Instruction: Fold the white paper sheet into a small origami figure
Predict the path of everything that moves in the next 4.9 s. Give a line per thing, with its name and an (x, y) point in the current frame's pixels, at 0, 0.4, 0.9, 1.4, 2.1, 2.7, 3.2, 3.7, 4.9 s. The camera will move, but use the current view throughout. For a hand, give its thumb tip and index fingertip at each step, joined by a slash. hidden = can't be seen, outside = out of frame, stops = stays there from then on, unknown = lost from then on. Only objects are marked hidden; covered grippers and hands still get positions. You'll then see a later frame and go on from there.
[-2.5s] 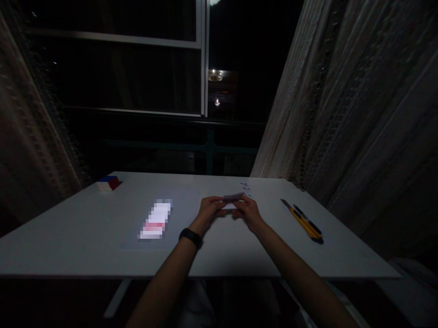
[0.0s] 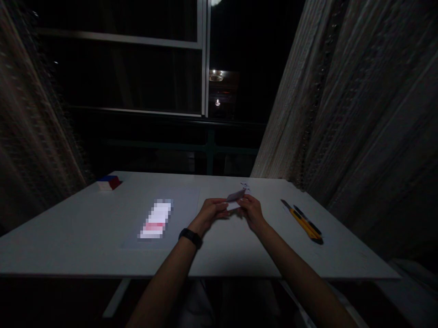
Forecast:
right hand: (238, 202)/(239, 199) (237, 202)/(239, 198) (236, 201)/(238, 198) (235, 204)/(235, 200) (235, 204)/(236, 201) (233, 206)/(236, 203) (235, 205)/(235, 204) (234, 202)/(234, 203) (230, 204)/(231, 209)

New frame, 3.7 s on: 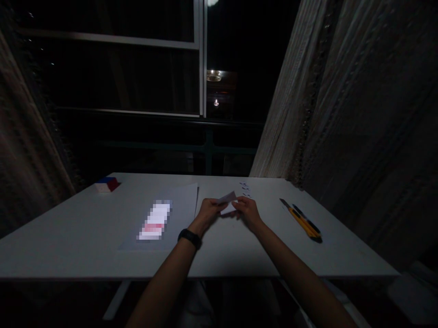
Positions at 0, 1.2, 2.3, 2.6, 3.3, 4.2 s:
right hand: (233, 203)/(232, 204) (229, 205)/(230, 210) (228, 208)/(228, 212) (228, 207)/(229, 214) (231, 205)/(233, 212) (232, 208)/(234, 210)

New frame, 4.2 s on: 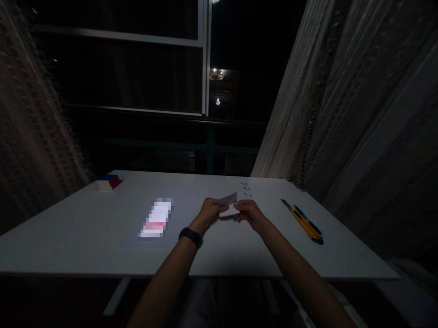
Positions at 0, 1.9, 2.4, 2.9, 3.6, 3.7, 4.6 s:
right hand: (234, 207)/(235, 209) (229, 203)/(231, 212) (233, 202)/(233, 207) (232, 202)/(233, 210) (233, 201)/(235, 209) (235, 200)/(236, 209) (237, 199)/(242, 208)

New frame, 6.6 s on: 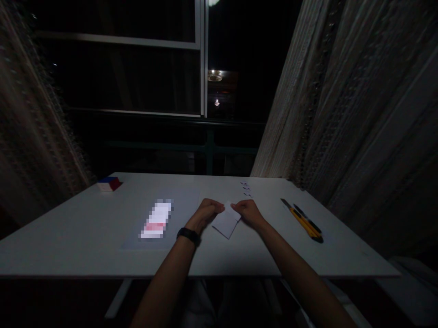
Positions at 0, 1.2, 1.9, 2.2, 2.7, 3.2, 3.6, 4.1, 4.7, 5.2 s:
small folded white paper: (227, 221) (222, 223) (221, 220) (221, 220) (221, 218) (223, 221) (219, 220) (222, 216) (239, 218) (241, 211)
left hand: (225, 211)/(226, 211) (227, 203)/(225, 205) (225, 200)/(223, 203) (225, 200)/(223, 203) (223, 198)/(222, 201) (228, 204)/(226, 204) (224, 202)/(222, 203) (223, 198)/(221, 198) (230, 207)/(230, 210) (230, 202)/(229, 207)
right hand: (231, 206)/(235, 213) (227, 208)/(230, 215) (227, 206)/(232, 213) (228, 207)/(232, 214) (230, 206)/(232, 210) (230, 207)/(230, 210) (230, 208)/(230, 212) (232, 202)/(232, 205) (235, 199)/(237, 205) (242, 194)/(243, 200)

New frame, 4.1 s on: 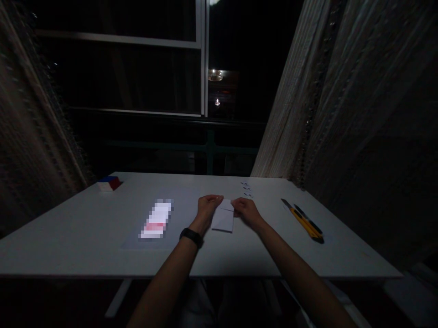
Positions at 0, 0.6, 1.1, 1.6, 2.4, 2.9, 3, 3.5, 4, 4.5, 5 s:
small folded white paper: (223, 216) (240, 219) (242, 212) (234, 209) (230, 210) (229, 213) (228, 214) (228, 214) (227, 210) (232, 206) (224, 199)
left hand: (224, 198)/(221, 198) (231, 207)/(231, 210) (231, 202)/(230, 207) (229, 203)/(226, 200) (230, 204)/(226, 201) (230, 202)/(225, 208) (230, 202)/(224, 208) (229, 203)/(226, 207) (228, 200)/(226, 198) (231, 205)/(227, 198) (222, 194)/(219, 204)
right hand: (233, 202)/(233, 205) (236, 199)/(238, 205) (243, 194)/(244, 200) (237, 204)/(239, 201) (234, 206)/(235, 200) (233, 203)/(235, 208) (232, 204)/(235, 209) (232, 203)/(235, 209) (232, 205)/(238, 211) (235, 199)/(236, 194) (237, 204)/(232, 198)

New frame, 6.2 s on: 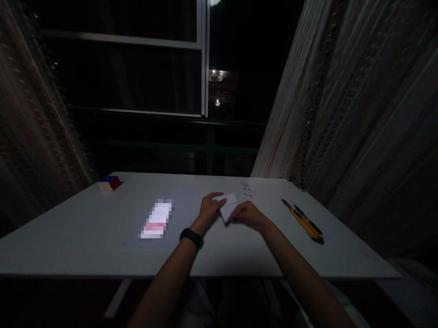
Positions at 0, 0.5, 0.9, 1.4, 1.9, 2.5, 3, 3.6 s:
small folded white paper: (228, 207) (227, 209) (227, 217) (231, 214) (231, 209) (233, 215) (233, 211) (233, 210)
right hand: (232, 216)/(231, 217) (232, 209)/(231, 212) (234, 220)/(235, 221) (233, 204)/(235, 202) (236, 199)/(233, 200) (235, 201)/(233, 204) (235, 201)/(234, 200) (233, 204)/(232, 201)

